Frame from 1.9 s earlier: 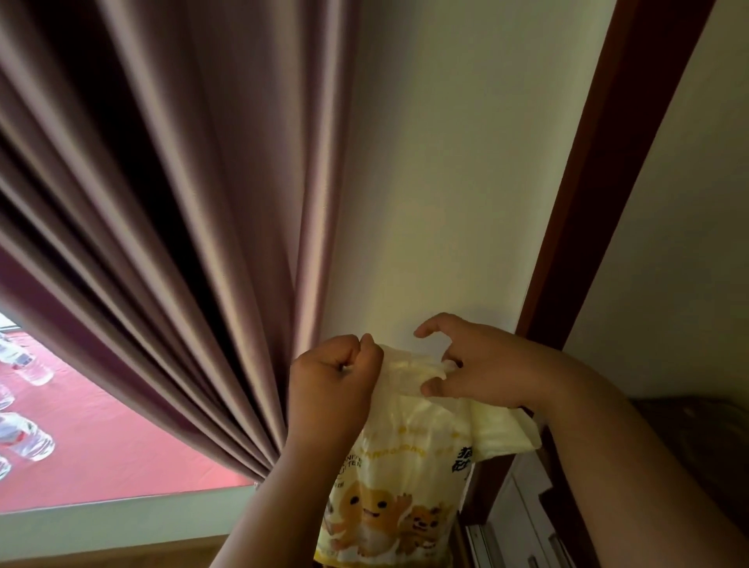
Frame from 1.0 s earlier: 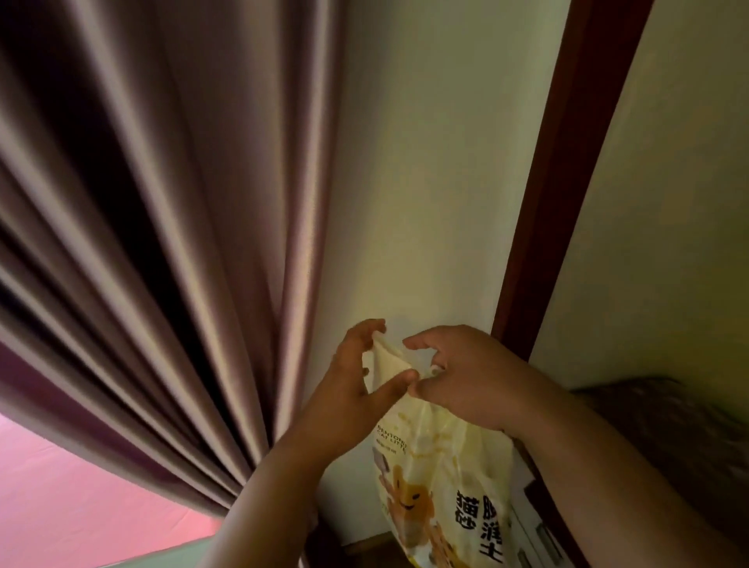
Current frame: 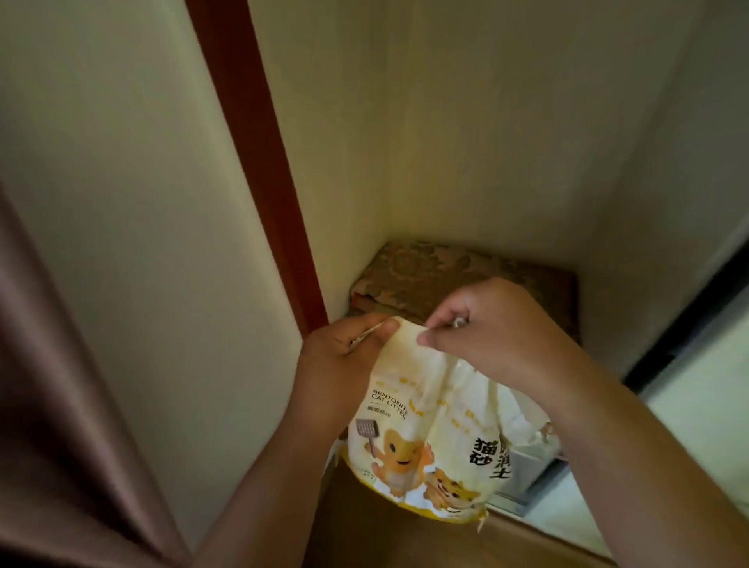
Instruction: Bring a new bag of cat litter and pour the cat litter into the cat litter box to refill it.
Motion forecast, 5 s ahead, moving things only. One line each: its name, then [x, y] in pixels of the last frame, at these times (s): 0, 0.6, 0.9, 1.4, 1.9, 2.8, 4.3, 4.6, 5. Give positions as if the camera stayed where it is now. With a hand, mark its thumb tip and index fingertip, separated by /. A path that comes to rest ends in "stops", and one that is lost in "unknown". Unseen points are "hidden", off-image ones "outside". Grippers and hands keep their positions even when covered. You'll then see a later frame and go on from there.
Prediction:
yellow and white cat litter bag: [431, 422] [653, 436] [718, 429] outside outside outside hidden hidden hidden
left hand: [391, 323]/[399, 318] [598, 332]/[605, 328] [686, 331]/[701, 328] outside outside unknown
right hand: [416, 337]/[423, 337] [637, 348]/[646, 352] [722, 347]/[747, 354] outside outside unknown

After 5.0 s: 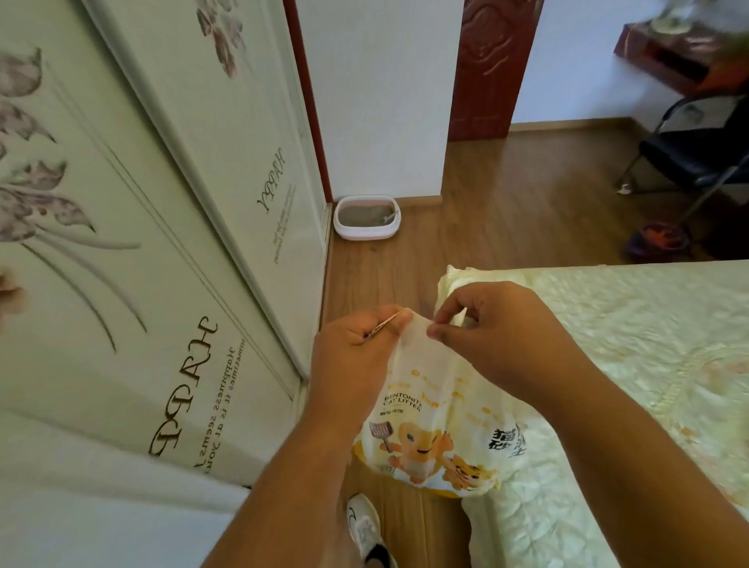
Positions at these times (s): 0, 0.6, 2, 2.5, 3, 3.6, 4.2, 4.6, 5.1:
yellow and white cat litter bag: [435, 410] [365, 239] [368, 119] [361, 109] [366, 120] [370, 149] [381, 198] [382, 212] [381, 214]
left hand: [402, 312]/[409, 309] [353, 184]/[360, 185] [355, 90]/[357, 90] [353, 91]/[354, 92] [358, 110]/[358, 113] [365, 143]/[366, 146] [377, 196]/[376, 200] [377, 202]/[378, 205] [378, 204]/[377, 200]
right hand: [428, 323]/[439, 326] [372, 195]/[379, 199] [365, 91]/[370, 92] [359, 96]/[363, 98] [368, 107]/[369, 112] [374, 142]/[375, 146] [386, 193]/[386, 197] [383, 201]/[384, 203] [382, 201]/[382, 200]

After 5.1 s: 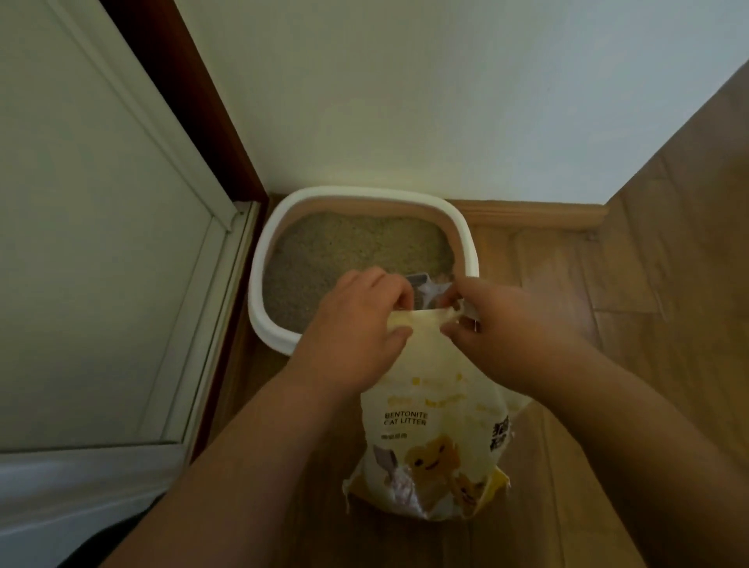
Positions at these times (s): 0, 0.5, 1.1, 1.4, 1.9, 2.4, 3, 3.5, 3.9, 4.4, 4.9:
yellow and white cat litter bag: [431, 416] [437, 419] [444, 423] [431, 418] [444, 448] [457, 439] [459, 431] [478, 448] [481, 458] [486, 487] [491, 428]
left hand: [414, 327]/[412, 304] [415, 337]/[449, 302] [446, 324]/[433, 334] [407, 324]/[395, 339] [529, 374]/[503, 354] [496, 354]/[490, 337] [447, 342]/[497, 300] [481, 358]/[501, 336] [528, 377]/[499, 352] [528, 369]/[529, 405] [505, 284]/[478, 349]
right hand: [442, 320]/[439, 301] [434, 327]/[442, 271] [475, 310]/[474, 298] [522, 333]/[513, 327] [512, 327]/[507, 332] [506, 335]/[490, 326] [544, 342]/[510, 321] [524, 339]/[506, 334] [510, 334]/[503, 336] [526, 360]/[501, 343] [523, 433]/[487, 329]

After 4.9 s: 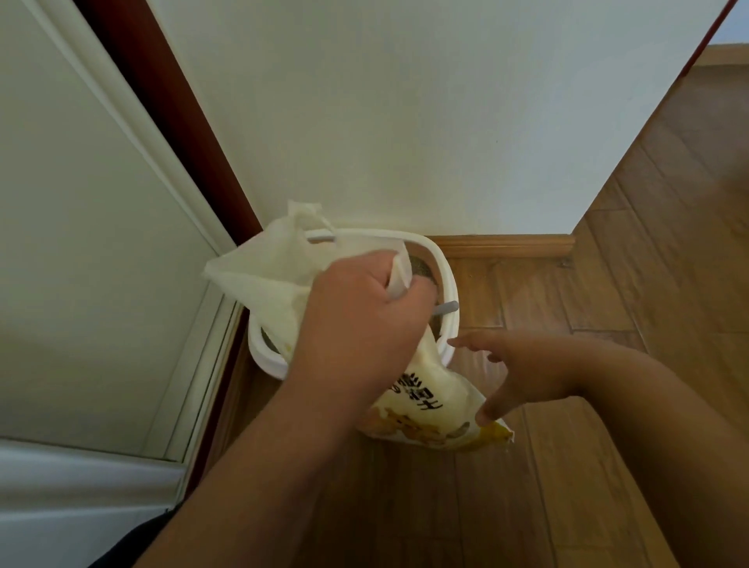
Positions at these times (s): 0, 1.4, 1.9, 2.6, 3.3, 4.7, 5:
yellow and white cat litter bag: [410, 381] [406, 277] [408, 301] [412, 313] [424, 316] [434, 324] [435, 324]
left hand: [420, 276]/[392, 316] [367, 137]/[342, 164] [343, 185]/[338, 193] [323, 201]/[325, 230] [303, 231]/[309, 238] [302, 258]/[305, 258] [304, 258]/[305, 258]
right hand: [477, 422]/[448, 336] [491, 312]/[498, 301] [517, 309]/[519, 307] [516, 301]/[519, 303] [520, 290]/[528, 295] [516, 285]/[524, 292] [515, 287]/[523, 293]

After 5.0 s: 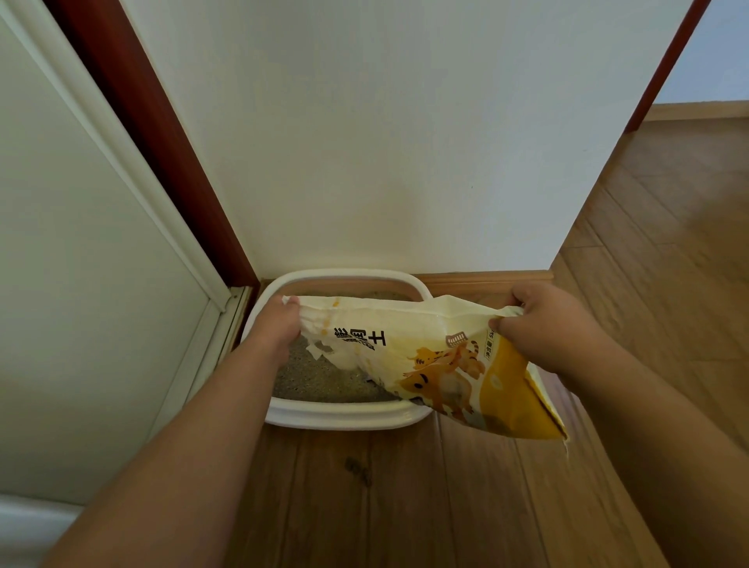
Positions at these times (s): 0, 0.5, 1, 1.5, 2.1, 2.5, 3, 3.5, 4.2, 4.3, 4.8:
yellow and white cat litter bag: [421, 357] [424, 357] [432, 368] [410, 386] [414, 395] [421, 404] [417, 399] [421, 393] [465, 355] [471, 350] [505, 347]
left hand: [293, 296]/[295, 297] [300, 291]/[303, 296] [328, 285]/[340, 297] [348, 284]/[355, 308] [376, 284]/[374, 307] [407, 303]/[395, 324] [325, 340]/[331, 328] [307, 340]/[307, 341] [350, 309]/[351, 328] [359, 304]/[362, 321] [406, 302]/[404, 310]
right hand: [494, 318]/[502, 324] [496, 322]/[505, 325] [514, 344]/[509, 336] [510, 389]/[491, 367] [395, 344]/[397, 308] [408, 318]/[407, 319] [425, 320]/[417, 308] [440, 313]/[430, 307] [517, 247]/[505, 261] [531, 246]/[517, 260] [583, 258]/[565, 268]

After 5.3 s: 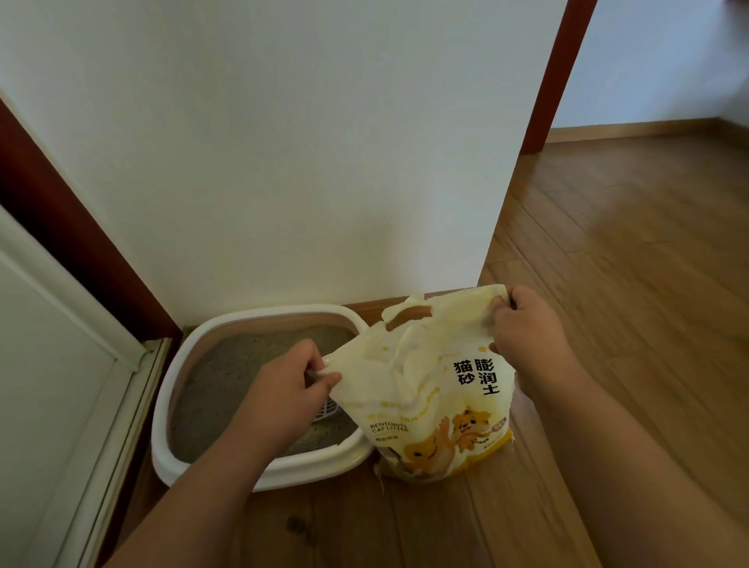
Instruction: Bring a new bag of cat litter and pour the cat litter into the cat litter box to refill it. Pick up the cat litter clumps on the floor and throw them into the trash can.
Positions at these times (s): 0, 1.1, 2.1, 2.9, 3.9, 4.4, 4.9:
yellow and white cat litter bag: [424, 384] [450, 383] [456, 383] [443, 378] [472, 307] [433, 283] [425, 281]
left hand: [337, 371]/[322, 376] [418, 375]/[402, 356] [457, 362]/[424, 328] [401, 366]/[394, 354] [419, 295]/[419, 292] [378, 270]/[376, 273] [370, 278]/[369, 276]
right hand: [500, 297]/[487, 302] [517, 297]/[508, 306] [462, 362]/[458, 339] [491, 352]/[484, 347] [540, 297]/[534, 301] [491, 277]/[485, 275] [486, 277]/[478, 269]

